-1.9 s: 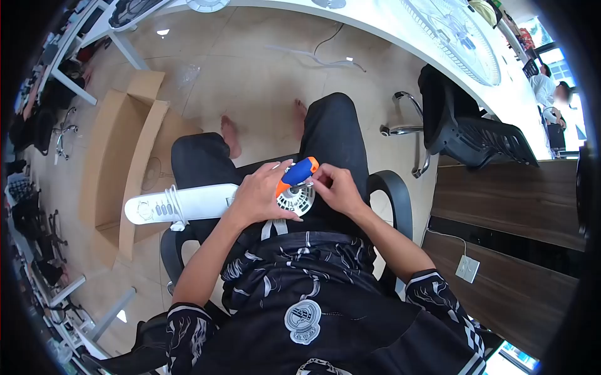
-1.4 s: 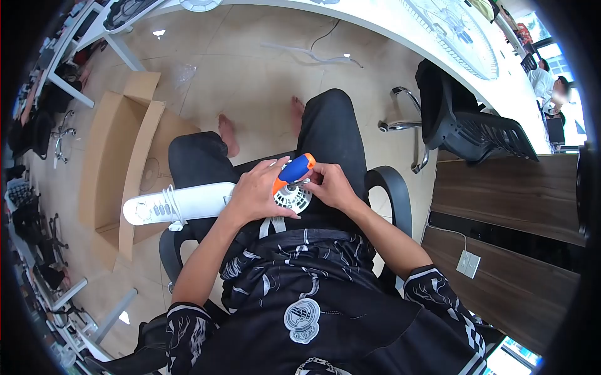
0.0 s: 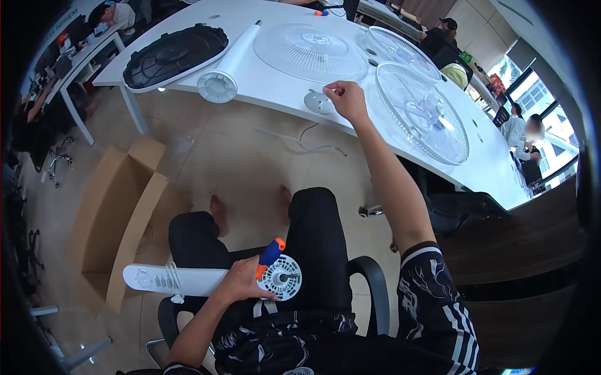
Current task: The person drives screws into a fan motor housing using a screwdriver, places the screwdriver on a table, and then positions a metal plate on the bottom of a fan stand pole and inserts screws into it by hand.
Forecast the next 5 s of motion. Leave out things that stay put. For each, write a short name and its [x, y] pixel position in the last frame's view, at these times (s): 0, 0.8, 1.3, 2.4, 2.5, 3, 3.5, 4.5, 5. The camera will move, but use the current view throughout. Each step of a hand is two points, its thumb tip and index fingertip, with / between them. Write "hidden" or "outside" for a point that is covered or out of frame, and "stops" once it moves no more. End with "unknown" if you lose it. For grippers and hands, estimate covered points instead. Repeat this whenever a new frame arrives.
blue and orange screwdriver: [268, 259] [269, 259] [265, 266] [326, 285] [324, 286] [319, 287] [315, 288] [311, 290] [317, 289]
right hand: [324, 91]/[327, 90] [297, 177]/[300, 167] [262, 265]/[261, 252] [338, 291]/[337, 279] [335, 292]/[333, 280] [332, 293]/[327, 280] [329, 294]/[322, 280] [318, 297]/[328, 279] [319, 296]/[329, 275]

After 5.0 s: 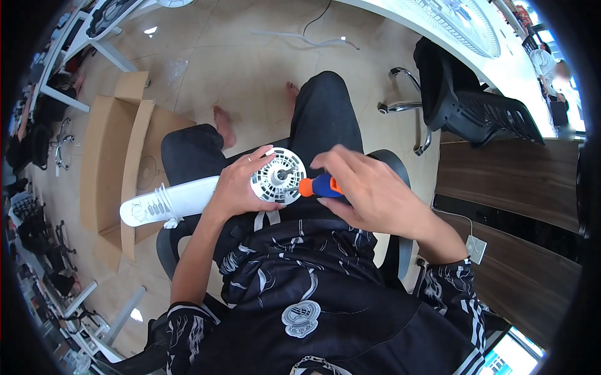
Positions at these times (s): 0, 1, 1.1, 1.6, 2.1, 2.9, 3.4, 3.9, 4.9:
blue and orange screwdriver: [314, 187] [336, 178] [339, 166] [331, 163] [327, 163] [328, 162] [328, 170] [326, 172] [311, 136]
right hand: [317, 198]/[329, 167] [335, 187]/[359, 164] [349, 169]/[369, 153] [344, 168]/[355, 148] [342, 171]/[349, 151] [346, 170]/[351, 151] [344, 179]/[350, 161] [343, 181]/[348, 162] [322, 126]/[315, 110]

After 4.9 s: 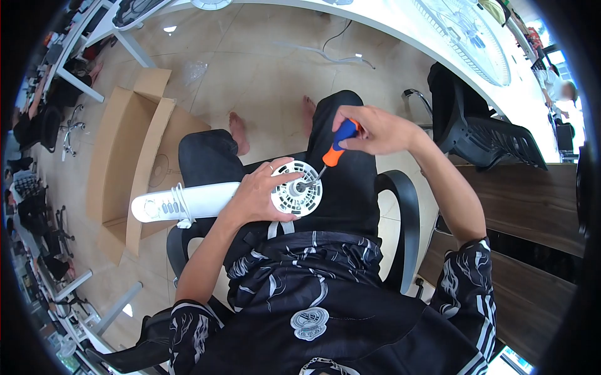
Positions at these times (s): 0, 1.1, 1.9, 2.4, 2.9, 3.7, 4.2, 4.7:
blue and orange screwdriver: [334, 153] [344, 142] [352, 159] [348, 173] [343, 177] stops
right hand: [345, 145]/[340, 129] [358, 133]/[355, 120] [365, 156]/[370, 139] [358, 174]/[367, 154] [353, 173]/[363, 149] [349, 182]/[365, 161] [355, 172]/[374, 154] [356, 175]/[371, 154]

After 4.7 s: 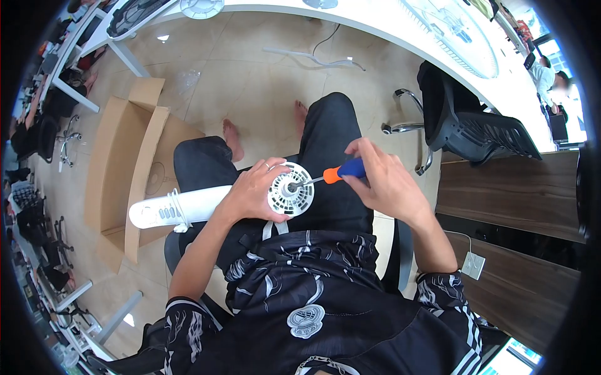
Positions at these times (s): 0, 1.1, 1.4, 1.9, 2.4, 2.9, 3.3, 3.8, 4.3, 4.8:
left hand: [284, 215]/[288, 171] [284, 216]/[287, 172] [284, 216]/[296, 181] [284, 219]/[295, 183] [284, 216]/[291, 168] stops
right hand: [343, 171]/[357, 150] [345, 169]/[361, 158] [343, 178]/[361, 162] [341, 175]/[356, 156] [334, 189]/[347, 164] [342, 180]/[357, 157] [348, 178]/[354, 152] [334, 181]/[353, 155] [335, 185]/[347, 156] [336, 177]/[349, 150]

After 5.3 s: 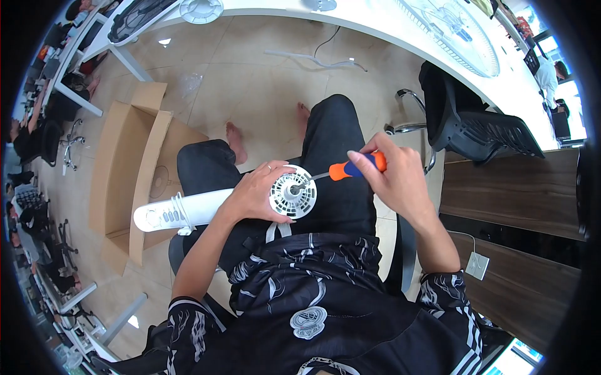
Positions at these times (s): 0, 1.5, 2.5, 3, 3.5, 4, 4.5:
white fan motor housing with control column: [218, 202] [197, 205] [206, 202] [218, 202] [231, 208] [233, 207] [234, 203]
blue and orange screwdriver: [342, 171] outside [313, 127] [300, 146] stops
left hand: [287, 221]/[292, 171] [263, 187]/[265, 156] [275, 211]/[278, 163] [280, 225]/[277, 167] [274, 179]/[281, 166] [275, 206]/[288, 173] [270, 198]/[286, 170]
right hand: [349, 157]/[369, 156] outside [296, 147]/[302, 151] [291, 177]/[292, 167] [291, 166]/[292, 163] [291, 172]/[288, 170] [291, 173]/[290, 172]

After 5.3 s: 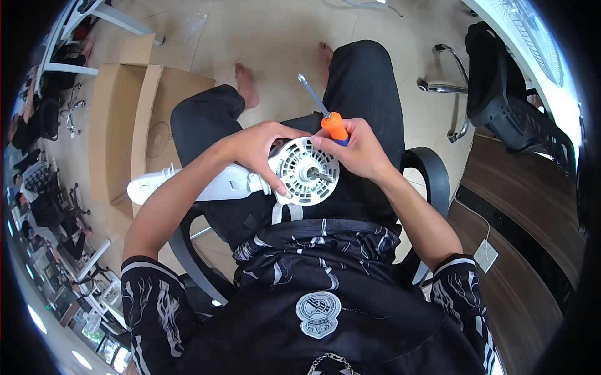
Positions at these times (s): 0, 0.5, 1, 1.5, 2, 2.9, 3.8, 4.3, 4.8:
blue and orange screwdriver: [330, 120] [330, 126] [325, 127] [317, 141] [315, 147] [320, 147] [318, 164] [318, 142] [322, 130]
left hand: [279, 194]/[307, 151] [282, 189]/[316, 135] [284, 185]/[309, 139] stops
right hand: [313, 142]/[316, 145] [312, 158]/[313, 150] [310, 148]/[313, 143] [306, 157]/[308, 145] [304, 164]/[308, 147] [306, 163]/[302, 148] [304, 161]/[306, 150] [304, 164]/[307, 143] [309, 154]/[314, 137]

